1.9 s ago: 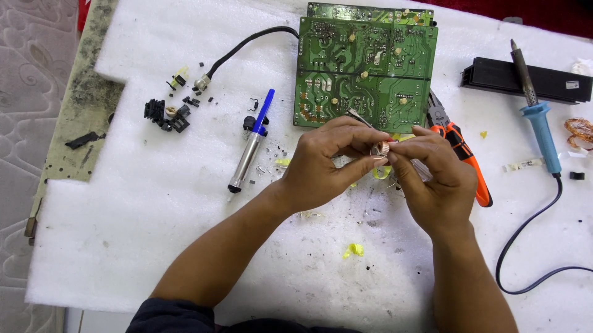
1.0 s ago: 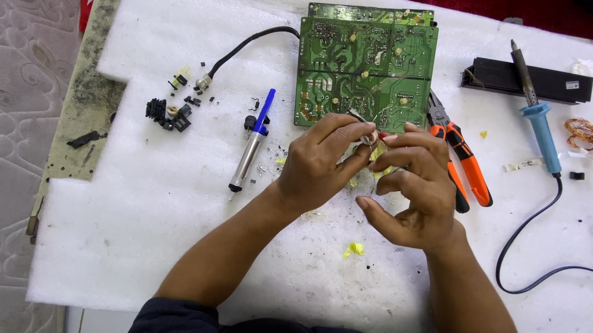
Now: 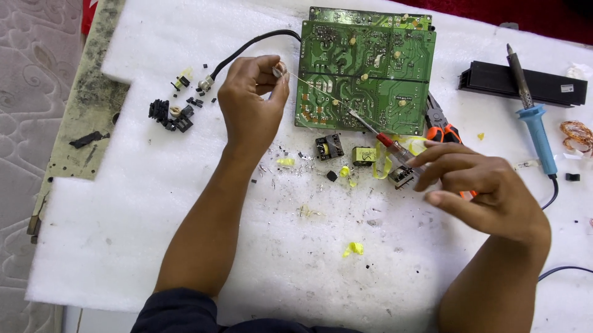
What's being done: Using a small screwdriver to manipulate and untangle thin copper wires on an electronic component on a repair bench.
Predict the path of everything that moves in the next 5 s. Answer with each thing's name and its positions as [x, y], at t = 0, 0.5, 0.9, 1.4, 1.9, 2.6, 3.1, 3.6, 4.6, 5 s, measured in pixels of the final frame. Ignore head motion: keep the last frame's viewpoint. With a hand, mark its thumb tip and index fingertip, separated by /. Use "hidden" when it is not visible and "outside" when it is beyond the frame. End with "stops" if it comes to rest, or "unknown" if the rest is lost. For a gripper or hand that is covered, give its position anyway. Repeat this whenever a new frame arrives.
small white toroidal coil with copper wire: [279, 69] [258, 63] [368, 137] [377, 148] [376, 145] [308, 89] [284, 71] [275, 69] [380, 146] [378, 147]
left hand: [286, 76]/[279, 60] [268, 69]/[262, 57] [366, 140]/[369, 121] [381, 157]/[383, 135] [377, 148]/[383, 131] [312, 96]/[307, 75] [287, 78]/[281, 62] [282, 74]/[273, 61] [380, 159]/[385, 133] [378, 156]/[382, 131]
right hand: [429, 193]/[430, 207] [444, 173]/[444, 145] [370, 166]/[387, 137] [389, 150]/[388, 148] [388, 148]/[390, 144] [364, 224]/[362, 216] [429, 196]/[400, 179] [462, 207]/[442, 199] [392, 155]/[395, 152] [392, 153]/[399, 147]

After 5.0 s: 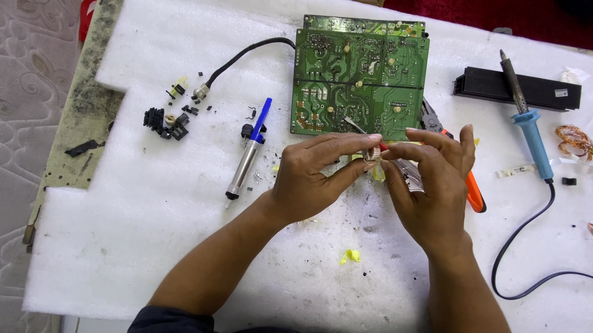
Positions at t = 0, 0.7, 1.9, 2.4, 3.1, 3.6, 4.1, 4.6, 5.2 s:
small white toroidal coil with copper wire: [372, 154] [378, 157] [371, 157] [360, 144] [377, 165] [329, 119] [264, 78] [247, 70] [373, 157]
left hand: [371, 163]/[374, 139] [379, 169]/[381, 144] [377, 164]/[377, 145] [365, 151]/[361, 132] [375, 167]/[379, 154] [336, 126]/[325, 109] [270, 81]/[262, 68] [256, 73]/[248, 61] [376, 167]/[375, 146]
right hand: [385, 160]/[393, 154] [385, 164]/[387, 161] [385, 169]/[393, 158] [369, 179]/[388, 174] [374, 178]/[389, 183] [346, 228]/[345, 195] [407, 202]/[396, 168] [427, 220]/[430, 162] [376, 174]/[390, 151]

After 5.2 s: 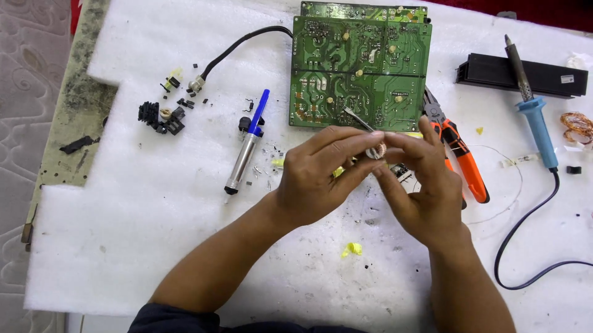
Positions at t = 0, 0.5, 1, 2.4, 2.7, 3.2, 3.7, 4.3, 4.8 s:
small white toroidal coil with copper wire: [375, 150] [372, 146] [372, 148] [306, 92] [294, 87] [306, 93] [367, 136] [373, 147] [349, 123]
left hand: [378, 159]/[377, 138] [376, 158]/[377, 131] [379, 157]/[379, 134] [311, 97]/[305, 81] [302, 95]/[297, 78] [312, 98]/[310, 85] [367, 145]/[370, 124] [374, 150]/[379, 135] [348, 123]/[346, 108]
right hand: [378, 167]/[393, 144] [384, 162]/[393, 141] [389, 159]/[393, 147] [497, 176]/[484, 188] [566, 137]/[569, 140] [562, 114]/[553, 111] [367, 164]/[378, 143] [383, 154]/[389, 147] [357, 200]/[386, 207]

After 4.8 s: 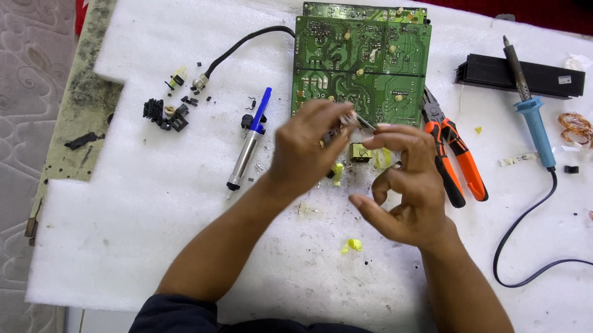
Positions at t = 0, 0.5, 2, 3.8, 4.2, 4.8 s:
small white toroidal coil with copper wire: [349, 120] [274, 72] [374, 149] [304, 89] [272, 62] [320, 92]
left hand: [349, 121]/[346, 106] [281, 78]/[273, 67] [377, 158]/[383, 136] [311, 96]/[309, 82] [274, 70]/[272, 54] [324, 102]/[323, 83]
right hand: [356, 195]/[385, 202] [586, 139]/[586, 153] [384, 150]/[383, 146] outside [536, 112]/[530, 101] [439, 138]/[467, 90]

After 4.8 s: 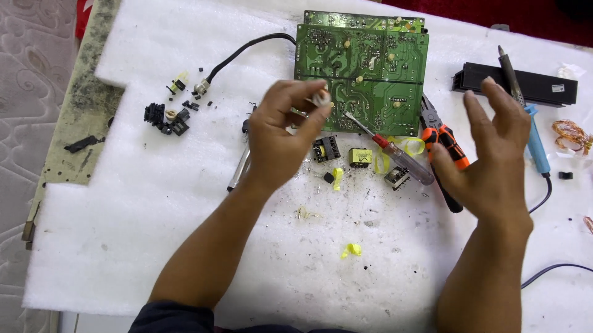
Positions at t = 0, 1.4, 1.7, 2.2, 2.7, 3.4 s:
small white toroidal coil with copper wire: [321, 97] [370, 153] [370, 152] [324, 105] [291, 92] [332, 107]
left hand: [324, 107]/[323, 88] [376, 159]/[381, 141] [371, 153]/[373, 139] [326, 110]/[323, 96] [295, 95]/[291, 83] [334, 111]/[334, 99]
right hand: [437, 143]/[463, 97] [379, 160]/[387, 151] [359, 178]/[384, 185] [475, 160]/[471, 191] [576, 145]/[578, 151] [419, 136]/[448, 99]

